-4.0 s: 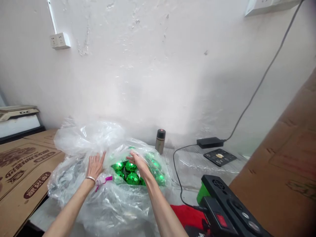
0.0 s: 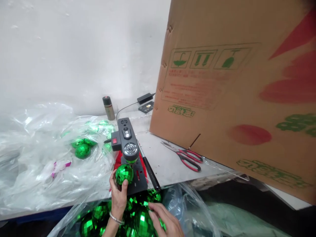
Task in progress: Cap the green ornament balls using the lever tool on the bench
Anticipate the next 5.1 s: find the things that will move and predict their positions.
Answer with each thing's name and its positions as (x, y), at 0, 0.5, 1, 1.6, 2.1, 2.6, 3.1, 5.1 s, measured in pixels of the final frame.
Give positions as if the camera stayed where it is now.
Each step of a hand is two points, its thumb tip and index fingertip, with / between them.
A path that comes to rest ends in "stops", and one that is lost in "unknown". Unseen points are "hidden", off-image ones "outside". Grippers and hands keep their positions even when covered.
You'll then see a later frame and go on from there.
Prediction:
green faceted ornament ball: (124, 174) (127, 174) (134, 172) (135, 173) (136, 173) (135, 173) (135, 172) hidden
left hand: (124, 178)/(116, 170) (129, 176)/(118, 167) (138, 177)/(126, 164) (139, 178)/(128, 165) (138, 179)/(129, 165) (138, 178)/(129, 164) (138, 178)/(128, 164) (107, 144)/(105, 144)

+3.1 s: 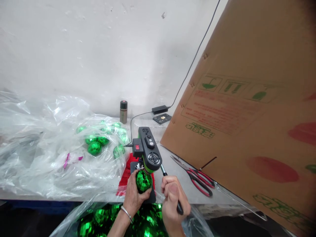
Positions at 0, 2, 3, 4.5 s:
black lever handle of the capping press: (172, 192) (173, 191) (177, 187) (178, 185)
green faceted ornament ball: (119, 152) (117, 149) (139, 181) (144, 181)
left hand: (146, 187)/(137, 171) (121, 146)/(117, 145) (143, 188)/(132, 171) (148, 190)/(138, 171)
right hand: (171, 185)/(164, 198) (170, 183)/(166, 198) (172, 177)/(169, 192) (173, 174)/(169, 188)

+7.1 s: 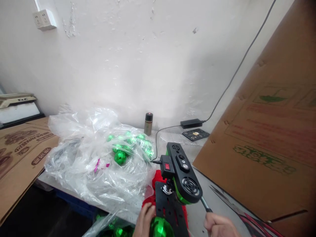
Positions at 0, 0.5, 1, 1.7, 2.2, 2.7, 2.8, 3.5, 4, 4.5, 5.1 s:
black lever handle of the capping press: hidden hidden (228, 235) outside outside outside outside outside outside outside outside
green faceted ornament ball: (120, 157) (121, 155) (138, 184) (155, 199) (167, 210) (171, 211) (170, 211) (173, 212) stops
left hand: (157, 230)/(150, 202) (122, 162)/(122, 150) (132, 177)/(139, 179) unknown

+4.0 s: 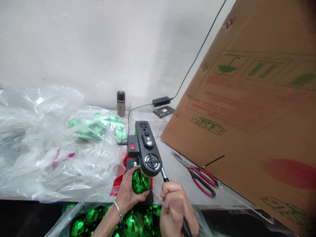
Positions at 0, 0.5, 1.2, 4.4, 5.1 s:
green faceted ornament ball: hidden hidden hidden (90, 162) (135, 182)
left hand: (144, 189)/(137, 168) (145, 189)/(138, 170) (145, 189)/(138, 168) (85, 156)/(88, 155) (139, 189)/(128, 170)
right hand: (175, 197)/(164, 213) (175, 197)/(164, 213) (176, 199)/(165, 213) (177, 185)/(167, 208) (175, 188)/(167, 207)

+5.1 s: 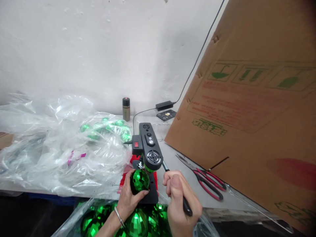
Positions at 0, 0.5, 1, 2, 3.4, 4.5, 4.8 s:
black lever handle of the capping press: (177, 191) (180, 187) (178, 189) (175, 198) (171, 197) (178, 184) (178, 184)
green faceted ornament ball: (140, 181) (143, 181) (147, 180) (146, 183) (146, 182) (118, 234) (125, 232)
left hand: (144, 188)/(134, 170) (147, 189)/(137, 170) (150, 189)/(143, 168) (150, 191)/(142, 169) (149, 191)/(143, 170) outside/(118, 219) outside/(126, 217)
right hand: (173, 178)/(166, 194) (174, 173)/(168, 191) (174, 176)/(168, 193) (173, 189)/(164, 202) (169, 196)/(160, 206) outside/(134, 227) (137, 231)/(137, 215)

